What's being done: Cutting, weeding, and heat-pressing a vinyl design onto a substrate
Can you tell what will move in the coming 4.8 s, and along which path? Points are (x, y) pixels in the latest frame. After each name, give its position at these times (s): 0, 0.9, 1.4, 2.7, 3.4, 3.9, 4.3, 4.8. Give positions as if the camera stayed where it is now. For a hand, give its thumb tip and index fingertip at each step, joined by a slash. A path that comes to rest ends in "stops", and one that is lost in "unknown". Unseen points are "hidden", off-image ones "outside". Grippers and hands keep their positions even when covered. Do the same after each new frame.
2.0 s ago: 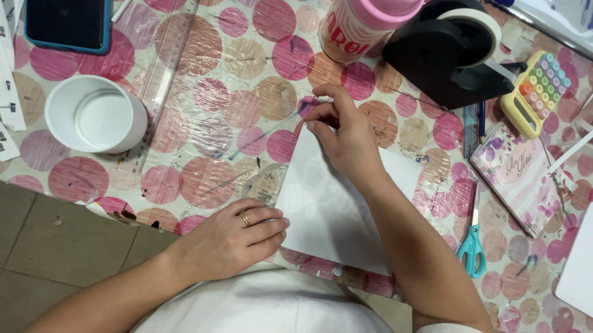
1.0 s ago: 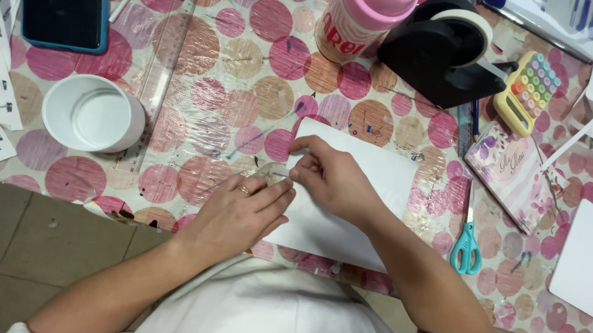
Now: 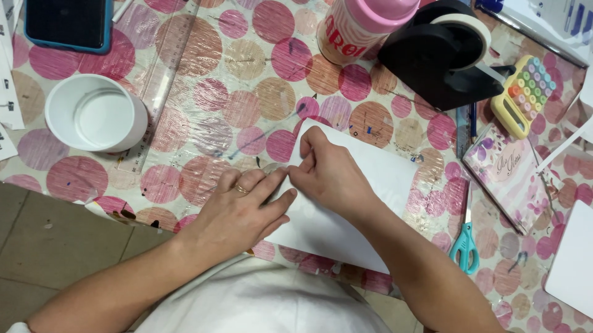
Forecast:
gray pad with white transfer paper taped on: (337, 196) (336, 197) (338, 198) (340, 195) (333, 193) (468, 225) (355, 215) (326, 202)
left hand: (292, 216)/(293, 193) (290, 215)/(291, 192) (295, 191)/(293, 185) (303, 166)/(313, 145) (330, 157)/(343, 137) (417, 161)/(417, 171) (315, 187)/(311, 190) (287, 173)/(286, 177)
right hand: (291, 175)/(304, 159) (307, 155)/(283, 157) (304, 155)/(292, 157) (374, 155)/(373, 135) (399, 183)/(410, 151) (487, 263)/(513, 260) (338, 275)/(334, 269) (468, 263)/(469, 252)

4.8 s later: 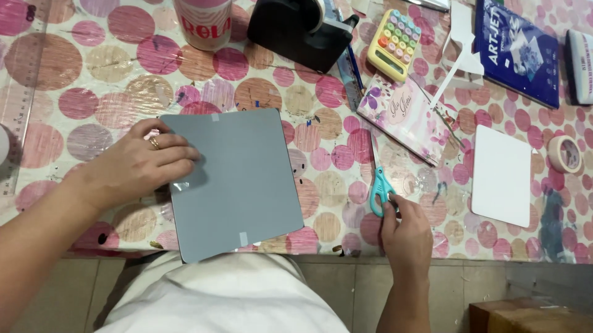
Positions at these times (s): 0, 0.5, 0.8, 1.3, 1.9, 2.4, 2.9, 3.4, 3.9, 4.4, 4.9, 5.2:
gray pad with white transfer paper taped on: (234, 183) (229, 172) (221, 181) (220, 184) (224, 183) (222, 181) (222, 181) (223, 184) (225, 189) (227, 198) (227, 205) (227, 214)
turquoise-handled scissors: (379, 176) (380, 190) (360, 257) (312, 307) (295, 281) (292, 274) stops
left hand: (183, 163)/(185, 168) (258, 263)/(280, 208) (236, 255)/(266, 223) (252, 251)/(263, 232) (249, 253)/(265, 241) (248, 254)/(265, 242) (248, 255)/(266, 241) (246, 257)/(266, 242) (248, 262)/(267, 248) (250, 273)/(267, 258) (249, 282)/(267, 267) (247, 290)/(266, 275)
right hand: (389, 206)/(391, 197) (382, 218)/(390, 214) (364, 284)/(365, 276) outside (296, 310)/(285, 319) (291, 302)/(284, 314) (289, 300)/(285, 314) (286, 298)/(286, 313) (284, 299)/(287, 315) (281, 299)/(287, 315) (279, 296)/(287, 313) (278, 295)/(284, 312)

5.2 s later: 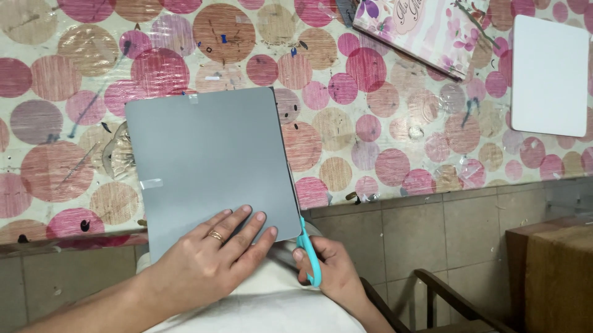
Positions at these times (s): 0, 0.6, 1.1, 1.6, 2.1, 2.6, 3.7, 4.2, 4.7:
gray pad with white transfer paper taped on: (213, 174) (214, 184) (214, 195) (217, 207) (220, 219) (224, 229) (224, 241) (220, 237) (173, 248)
turquoise-handled scissors: (302, 228) (302, 229) (300, 230) (298, 232) (297, 227) (299, 223) (299, 218) (383, 139) (361, 287)
left hand: (252, 253)/(271, 234) (251, 262)/(271, 244) (250, 275)/(271, 255) (246, 291)/(270, 269) (244, 307)/(269, 285) (249, 313)/(271, 294) (250, 323)/(268, 308) (247, 315)/(273, 295) (202, 332)/(183, 301)
right hand: (294, 252)/(304, 267) (291, 252)/(297, 268) (298, 263)/(295, 271) (282, 267)/(288, 262) (289, 248)/(280, 249) (293, 241)/(286, 249) (291, 231)/(288, 242) (386, 162)/(396, 150) (246, 268)/(195, 196)

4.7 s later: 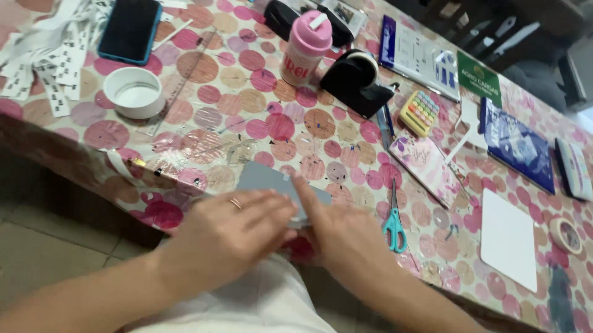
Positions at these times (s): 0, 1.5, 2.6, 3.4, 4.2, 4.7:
left hand: (293, 232)/(293, 210) outside unknown
right hand: (288, 247)/(298, 177) outside unknown

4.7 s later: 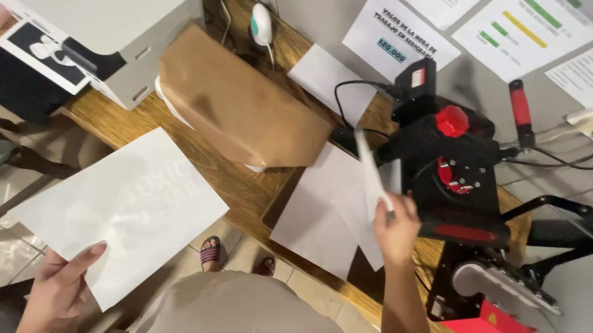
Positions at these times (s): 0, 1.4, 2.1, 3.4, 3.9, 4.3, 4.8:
gray pad with white transfer paper taped on: (120, 215) (182, 163) (186, 168) (281, 195) stops
green Agro Cargas printed sheet: (372, 176) (230, 77) stops
white paper sheet: (312, 215) (312, 215) (312, 215) (309, 216) (290, 209) (299, 205) (292, 158)
white paper sheet: (363, 225) (372, 210) (369, 219) (357, 241) (368, 243) (374, 244) (379, 248)
left hand: (93, 268)/(94, 243) (168, 192)/(158, 178) (167, 196)/(162, 196) (291, 253)/(307, 252) (257, 157)/(258, 156) (296, 142)/(297, 141) (251, 199)/(246, 188)
right hand: (383, 201)/(386, 193) (344, 232)/(361, 218) (343, 260)/(342, 269) (409, 290)/(415, 286) (382, 298)/(383, 296) (384, 303)/(385, 307) (372, 306)/(374, 308)

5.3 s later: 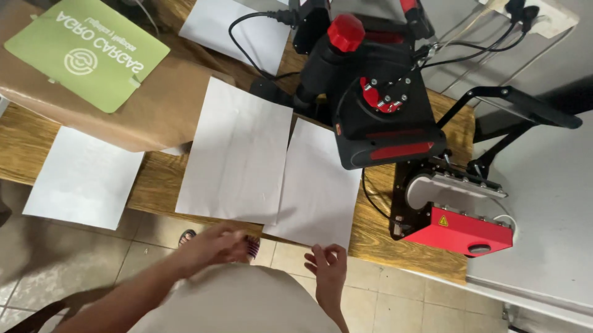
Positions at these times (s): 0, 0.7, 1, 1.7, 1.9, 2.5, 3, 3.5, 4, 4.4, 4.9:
gray pad with white transfer paper taped on: (85, 179) (85, 179) (85, 179) (85, 179) (85, 179) (85, 179) (85, 179) (85, 179) outside outside outside
white paper sheet: (236, 153) (239, 156) (238, 155) (249, 157) (251, 160) (250, 159) (250, 159) (250, 159) (250, 159) (255, 163) (257, 162)
left hand: (235, 233)/(237, 232) (181, 202)/(181, 188) (179, 196)/(181, 186) (190, 197)/(193, 190) (194, 199)/(193, 190) (181, 150)/(192, 128) (212, 186)/(217, 159) (141, 194)/(119, 180) (85, 209)/(88, 213) (84, 213)/(77, 210) (8, 254)/outside
right hand: (317, 246)/(325, 250) (344, 240)/(352, 235) (344, 238)/(352, 232) (343, 238)/(350, 233) (341, 238)/(351, 234) (255, 233)/(266, 202) (253, 234)/(264, 203) (251, 233)/(263, 200) (222, 221)/(223, 195) (223, 216)/(227, 193) (235, 211)/(238, 192)

